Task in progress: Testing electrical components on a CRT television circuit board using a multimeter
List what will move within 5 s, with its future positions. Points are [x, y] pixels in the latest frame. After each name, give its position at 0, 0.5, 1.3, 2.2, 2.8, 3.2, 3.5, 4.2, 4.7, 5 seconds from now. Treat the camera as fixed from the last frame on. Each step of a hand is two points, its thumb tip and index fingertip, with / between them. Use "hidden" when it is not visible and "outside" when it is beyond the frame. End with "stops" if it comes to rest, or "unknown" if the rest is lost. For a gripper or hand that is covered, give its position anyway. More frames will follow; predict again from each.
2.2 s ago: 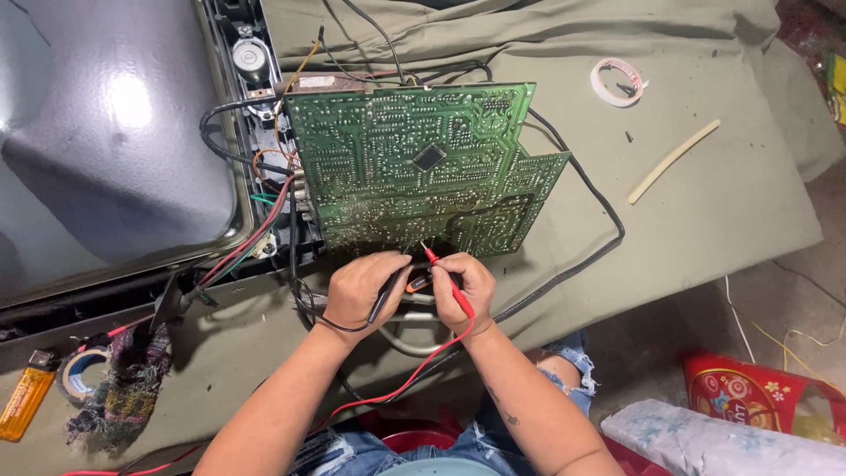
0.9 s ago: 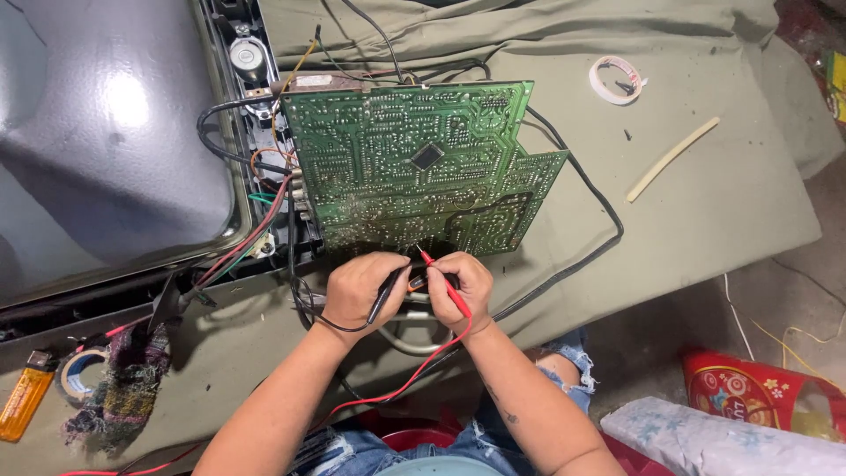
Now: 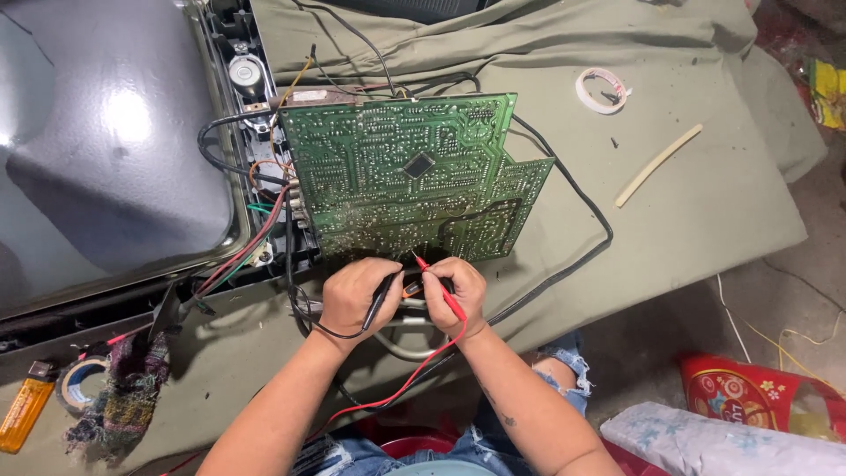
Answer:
right hand: [427, 271]/[430, 277] [428, 273]/[431, 280] [426, 271]/[430, 277] [423, 271]/[429, 275] [426, 270]/[431, 277] [429, 269]/[434, 276] [429, 269]/[434, 277] [432, 270]/[436, 276] [448, 260]/[447, 269] [439, 273]/[438, 274]

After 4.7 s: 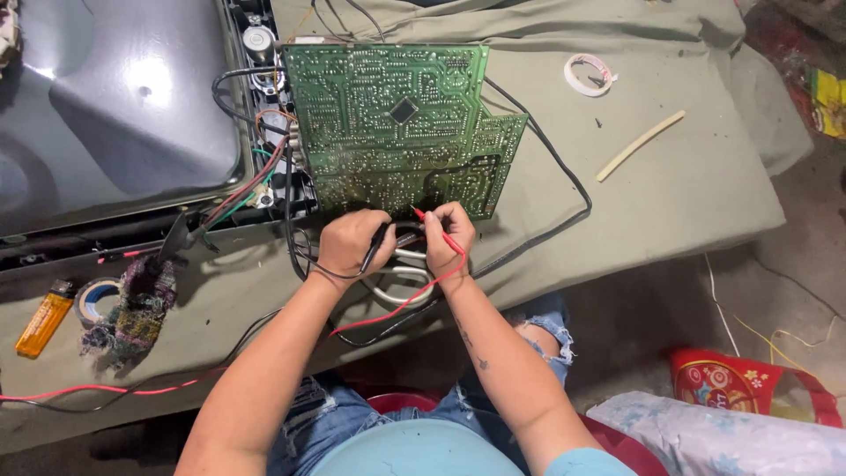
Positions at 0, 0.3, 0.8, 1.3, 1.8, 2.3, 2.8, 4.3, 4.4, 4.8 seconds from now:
red multimeter probe: [442, 234] [438, 239] [406, 276] [455, 287] [544, 268] [527, 246] [505, 240] [432, 220] [432, 227] [425, 230]
black multimeter probe: [374, 246] [376, 250] [290, 290] [285, 304] [296, 301] [296, 299] [307, 291] [386, 239] [384, 244] [391, 233]
scissors with pale handles: [400, 271] [400, 271] [375, 259] [417, 266] [534, 227] [515, 229] stops
left hand: [391, 226]/[388, 222] [389, 230]/[389, 226] [303, 258]/[301, 254] [298, 268]/[297, 266] [312, 270]/[309, 268] [315, 275]/[310, 266] [322, 267]/[316, 261] [410, 302]/[409, 284] [422, 316]/[417, 289] [392, 243]/[393, 220]
right hand: [434, 211]/[433, 220] [424, 219]/[423, 220] [383, 288]/[387, 260] [426, 292]/[436, 280] [523, 255]/[550, 256] [504, 248]/[531, 230] [474, 251]/[499, 227] [402, 222]/[399, 222] [403, 226]/[401, 229] [397, 227]/[397, 227]

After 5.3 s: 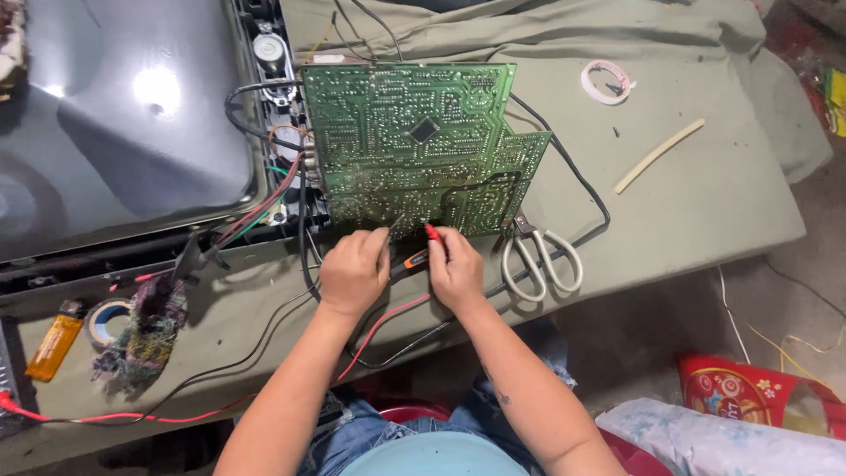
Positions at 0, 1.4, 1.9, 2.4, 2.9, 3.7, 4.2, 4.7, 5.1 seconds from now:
black multimeter probe: [390, 231] [388, 237] [388, 235] [393, 236] [397, 238] [407, 238] stops
left hand: [382, 243]/[384, 232] [384, 247]/[388, 234] [385, 247]/[388, 234] [387, 249]/[390, 237] [392, 251]/[394, 240] [399, 249]/[402, 238] stops
right hand: [435, 240]/[429, 235] [428, 245]/[426, 242] [426, 245]/[425, 241] [432, 243]/[431, 241] [432, 245]/[429, 242] [442, 245]/[439, 244] stops

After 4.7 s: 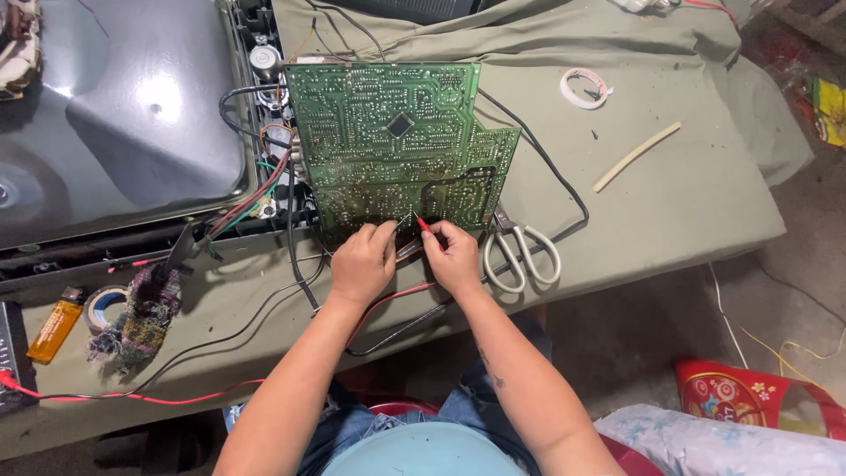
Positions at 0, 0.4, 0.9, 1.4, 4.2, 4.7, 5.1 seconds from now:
black multimeter probe: [395, 230] [394, 226] [394, 227] [395, 231] [377, 252] [396, 245] [392, 250]

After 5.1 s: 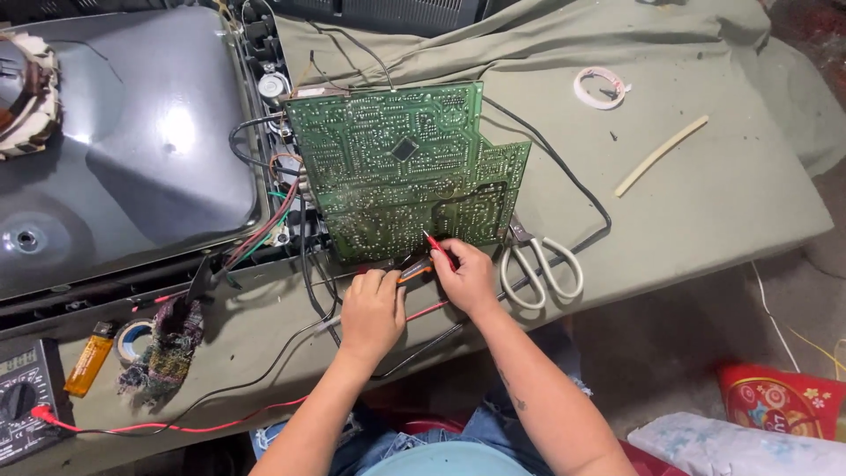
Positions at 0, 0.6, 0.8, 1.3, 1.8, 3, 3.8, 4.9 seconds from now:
black multimeter probe: [400, 268] [383, 266] [381, 257] [392, 251] stops
left hand: [402, 289]/[397, 276] [379, 281]/[376, 276] [377, 270]/[375, 259] [387, 260]/[385, 253] [384, 257]/[384, 250] [389, 259]/[387, 254] stops

